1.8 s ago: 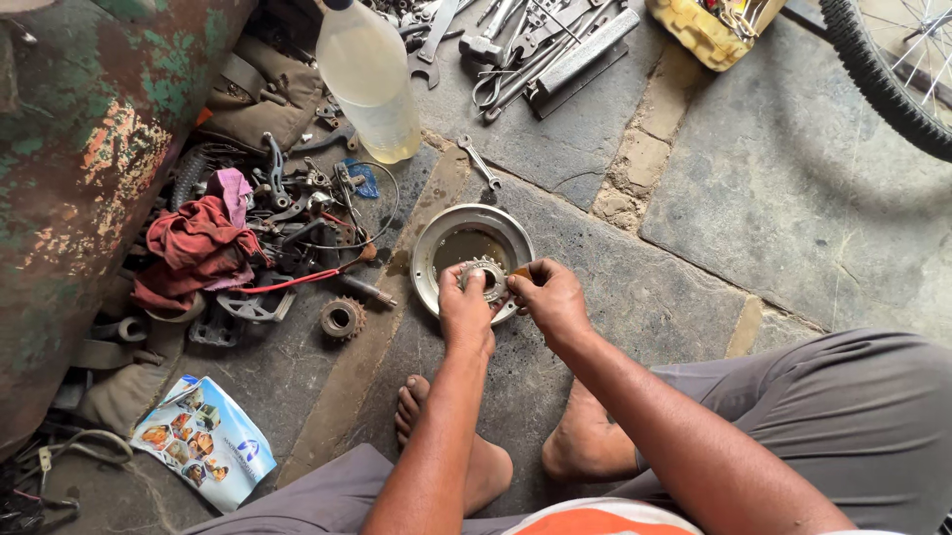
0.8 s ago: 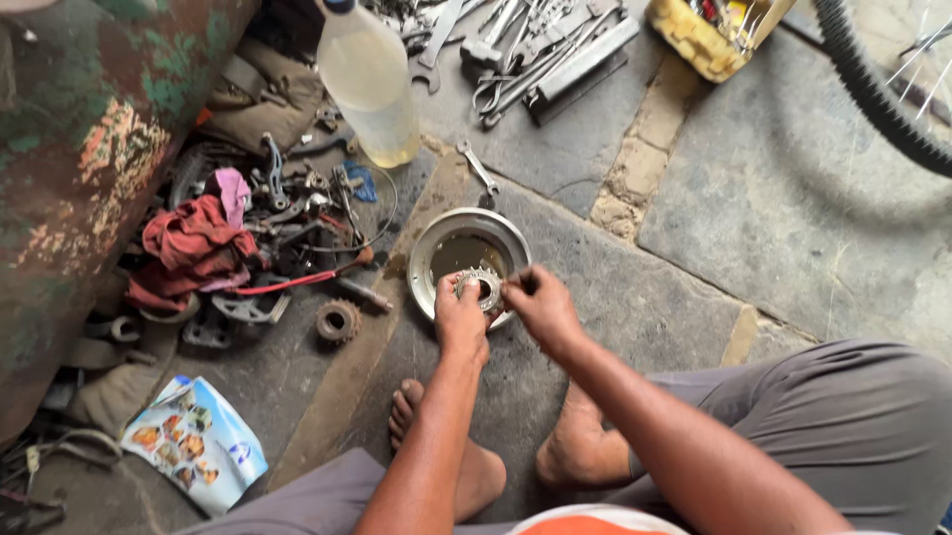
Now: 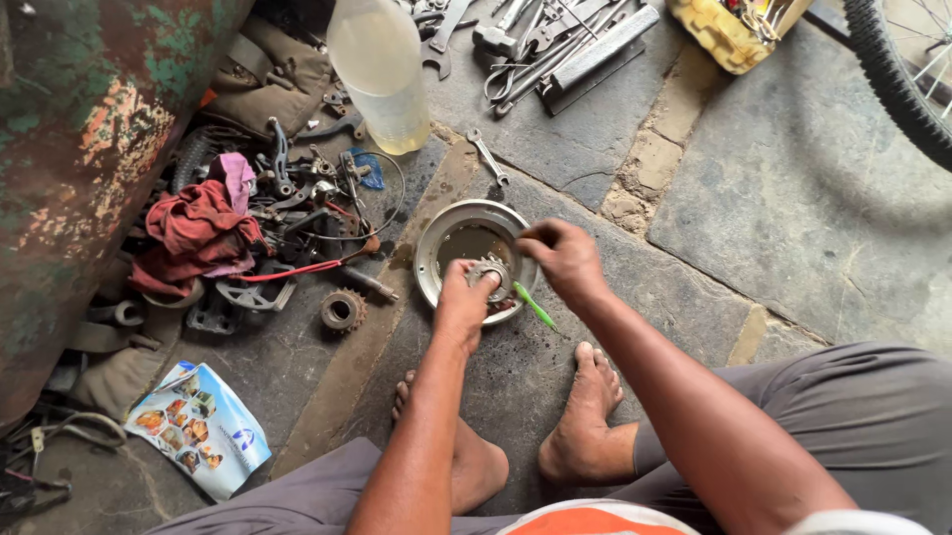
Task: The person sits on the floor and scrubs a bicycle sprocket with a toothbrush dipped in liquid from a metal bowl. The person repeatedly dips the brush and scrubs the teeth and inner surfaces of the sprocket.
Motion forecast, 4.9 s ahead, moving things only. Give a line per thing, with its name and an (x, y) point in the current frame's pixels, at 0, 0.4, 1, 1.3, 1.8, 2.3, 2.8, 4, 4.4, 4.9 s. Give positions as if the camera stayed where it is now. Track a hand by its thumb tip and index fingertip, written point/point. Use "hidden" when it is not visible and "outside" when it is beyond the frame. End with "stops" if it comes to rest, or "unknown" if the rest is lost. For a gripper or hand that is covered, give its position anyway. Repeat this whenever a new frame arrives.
toothed metal freewheel sprocket: (489, 279) (493, 280) (493, 282) (486, 277) (489, 262) (507, 269) (507, 276) (511, 289) (506, 286) (490, 268)
small brown scrubbing brush: (521, 245) (522, 273) (506, 255) (515, 267) (542, 243) (534, 255) (535, 259) (522, 264) (521, 261) (519, 252)
left hand: (498, 274)/(487, 263) (489, 264)/(488, 256) (498, 277)/(499, 270) (483, 268)/(480, 259) (481, 258)/(480, 246) (507, 270)/(503, 253) (508, 276)/(504, 257) (518, 282)/(519, 268) (512, 277)/(511, 267) (501, 270)/(494, 253)
right hand: (520, 247)/(522, 244) (515, 272)/(522, 273) (510, 265)/(512, 260) (510, 270)/(515, 270) (538, 249)/(541, 242) (535, 261)/(541, 258) (537, 258)/(541, 257) (523, 266)/(525, 259) (527, 271)/(527, 261) (519, 264)/(523, 261)

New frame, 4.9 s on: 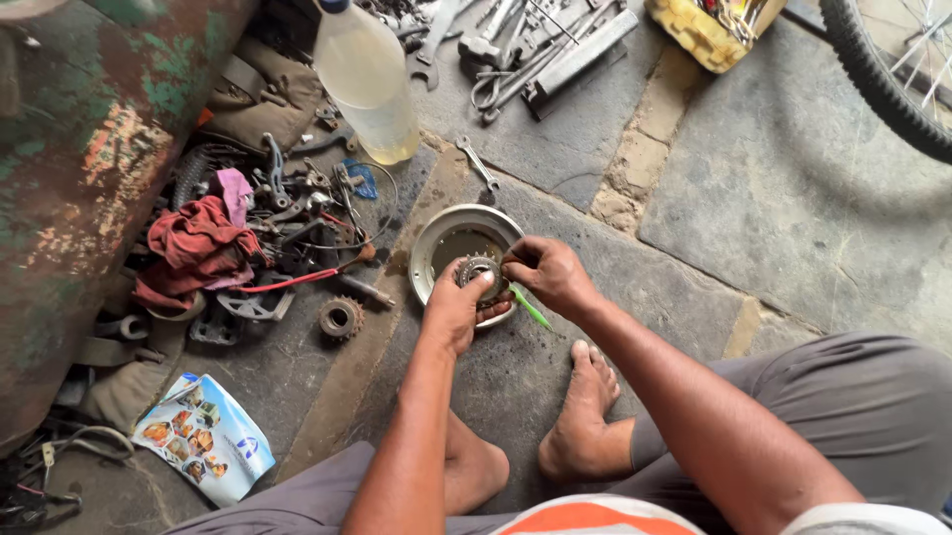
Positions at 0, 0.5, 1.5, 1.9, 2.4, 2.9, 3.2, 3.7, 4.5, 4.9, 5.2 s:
toothed metal freewheel sprocket: (479, 276) (487, 280) (489, 290) (499, 309) (512, 319) (439, 285) (447, 288) (468, 268) (464, 270) (480, 281) (486, 289)
small brown scrubbing brush: (506, 260) (512, 255) (505, 267) (500, 274) (500, 279) (491, 238) (488, 242) (496, 257) stops
left hand: (489, 278)/(482, 262) (497, 276)/(492, 262) (499, 288)/(497, 271) (509, 312)/(511, 291) (522, 318)/(520, 299) (450, 280)/(439, 275) (458, 285)/(445, 275) (465, 268)/(459, 253) (459, 271)/(453, 258) (474, 280)/(474, 266) (483, 285)/(484, 270)
right hand: (506, 272)/(510, 268) (511, 261)/(511, 257) (509, 273)/(509, 267) (506, 285)/(501, 279) (505, 289)/(504, 283) (497, 242)/(493, 238) (497, 248)/(491, 236) (495, 259)/(501, 257) (491, 262)/(495, 259) (495, 264)/(494, 260) (497, 268)/(497, 266)

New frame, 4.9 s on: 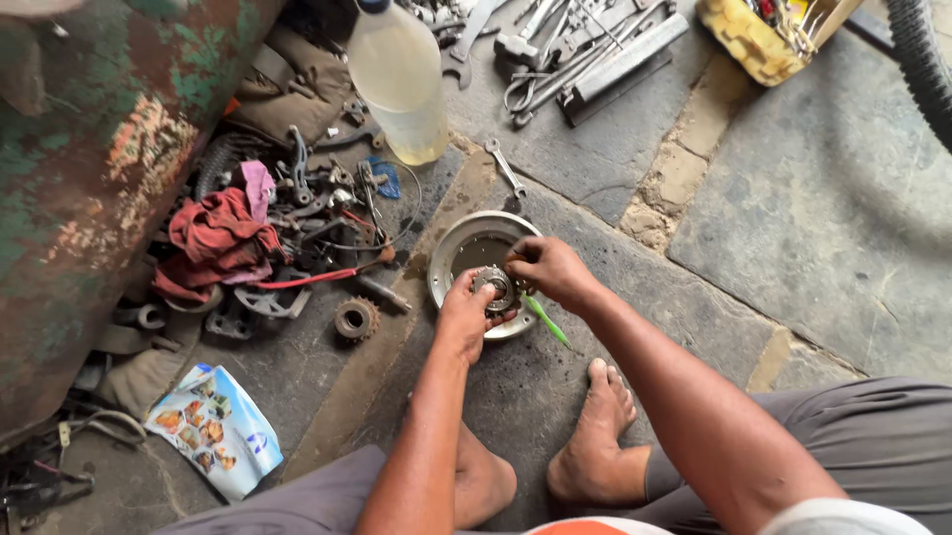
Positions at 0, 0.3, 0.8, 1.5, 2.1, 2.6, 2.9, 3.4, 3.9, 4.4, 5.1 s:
right hand: (511, 272)/(510, 267) (513, 276)/(513, 274) (507, 274)/(507, 273) (516, 278)/(518, 273) (511, 273)/(512, 268) (509, 273)/(511, 269) (514, 283)/(517, 279) (521, 284)/(527, 282) (516, 278)/(521, 276) (516, 287)/(521, 283) (514, 273)/(512, 270)

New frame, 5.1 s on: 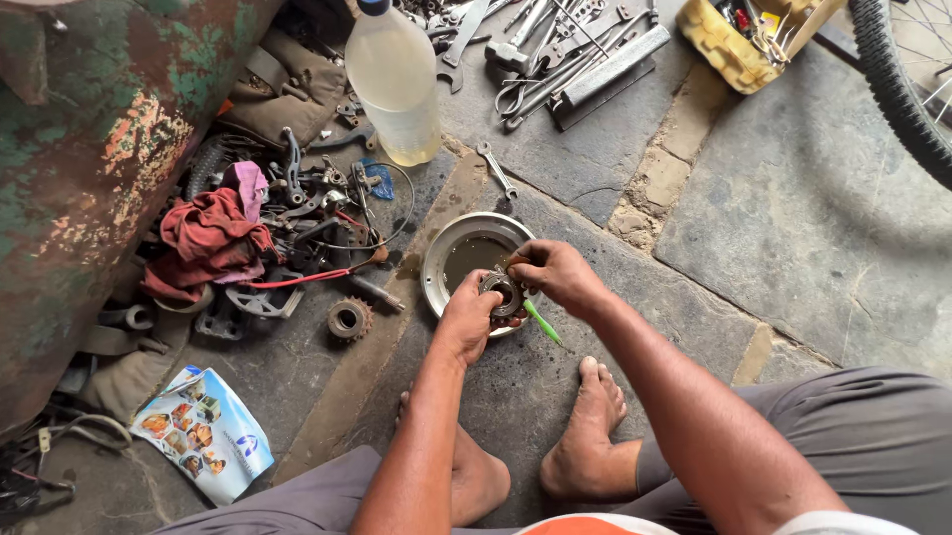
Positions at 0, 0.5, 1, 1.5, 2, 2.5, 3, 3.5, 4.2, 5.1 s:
toothed metal freewheel sprocket: (500, 296) (500, 298) (485, 282) (489, 271) (495, 275) (495, 284) (504, 300) (510, 303) (493, 271) (498, 284)
small brown scrubbing brush: (512, 269) (509, 267) (515, 270) (517, 271) (522, 269) (522, 270) (515, 272) (511, 265) (540, 253) (527, 274)
left hand: (498, 296)/(502, 276) (500, 299)/(503, 280) (492, 281)/(487, 272) (488, 274)/(488, 266) (493, 280)/(491, 268) (498, 287)/(495, 275) (502, 306)/(508, 283) (504, 305)/(509, 286) (482, 270)/(486, 256) (486, 278)/(489, 267)
right hand: (512, 272)/(510, 268) (512, 274)/(514, 270) (509, 280)/(511, 277) (518, 273)/(520, 271) (521, 270)/(526, 271) (519, 273)/(523, 275) (514, 277)/(516, 277) (516, 284)/(518, 281) (538, 258)/(542, 259) (521, 276)/(526, 277)

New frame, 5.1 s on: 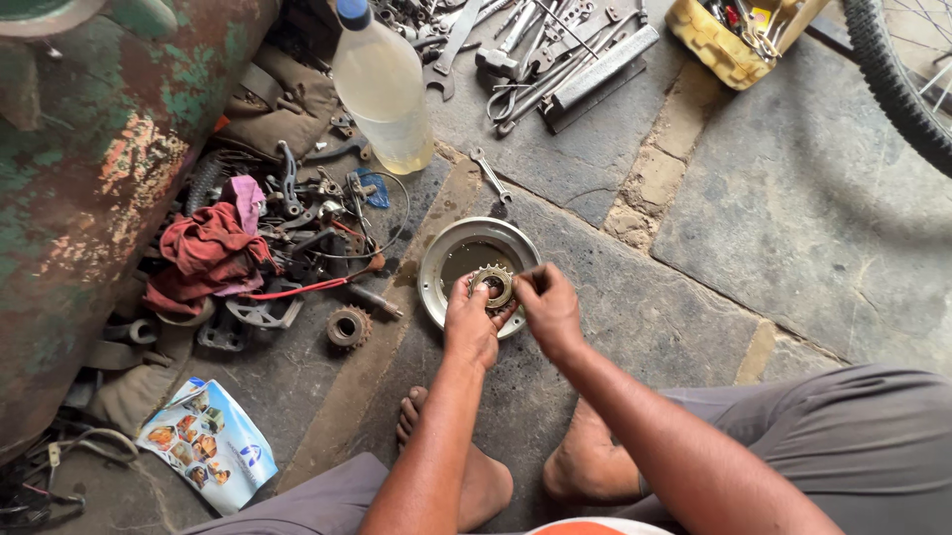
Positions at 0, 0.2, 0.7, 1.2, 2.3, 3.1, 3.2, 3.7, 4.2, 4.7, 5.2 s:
toothed metal freewheel sprocket: (492, 287) (504, 296) (500, 298) (495, 294) (489, 284) (505, 303) (495, 292) (489, 291) (499, 302) (497, 301) (495, 288)
small brown scrubbing brush: (521, 276) (504, 265) (511, 269) (502, 265) (515, 275) (501, 269) (525, 269) (509, 272) (522, 280) stops
left hand: (481, 282)/(483, 270) (496, 287)/(504, 278) (496, 291)/(504, 279) (498, 286)/(497, 278) (486, 280)/(486, 271) (502, 291)/(503, 279) (496, 285)/(492, 272) (488, 284)/(487, 272) (503, 291)/(500, 283) (504, 292)/(500, 285) (494, 285)/(494, 271)
right hand: (514, 279)/(520, 280) (506, 269)/(507, 269) (511, 279)/(511, 277) (501, 269)/(504, 265) (517, 285)/(519, 280) (513, 273)/(514, 263) (520, 283)/(522, 275) (514, 275)/(514, 269) (522, 288)/(527, 280) stops

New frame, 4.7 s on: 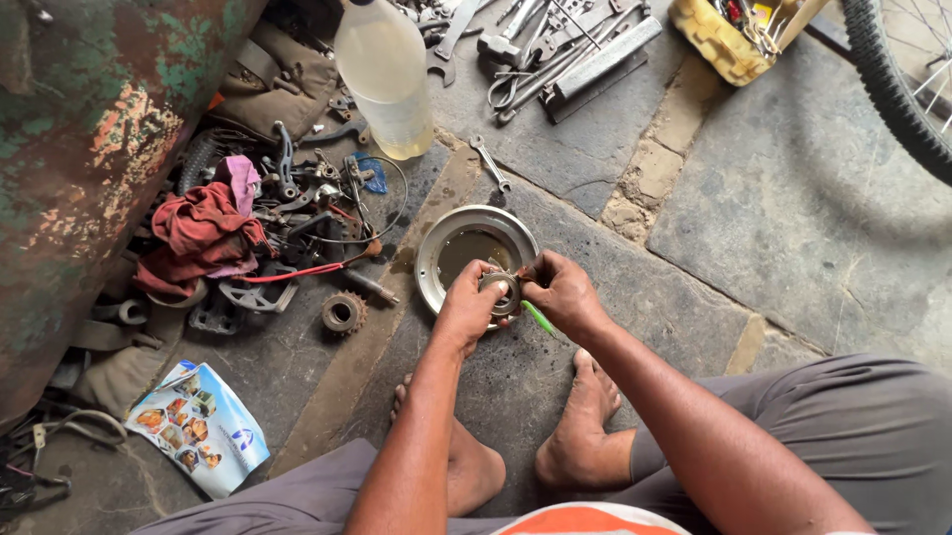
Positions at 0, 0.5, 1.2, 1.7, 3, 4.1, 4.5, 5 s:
left hand: (506, 284)/(502, 278) (496, 277)/(497, 263) (487, 278)/(484, 266) (491, 282)/(488, 268) (492, 274)/(493, 262) (490, 273)/(490, 261) (501, 275)/(494, 260) (506, 294)/(509, 275)

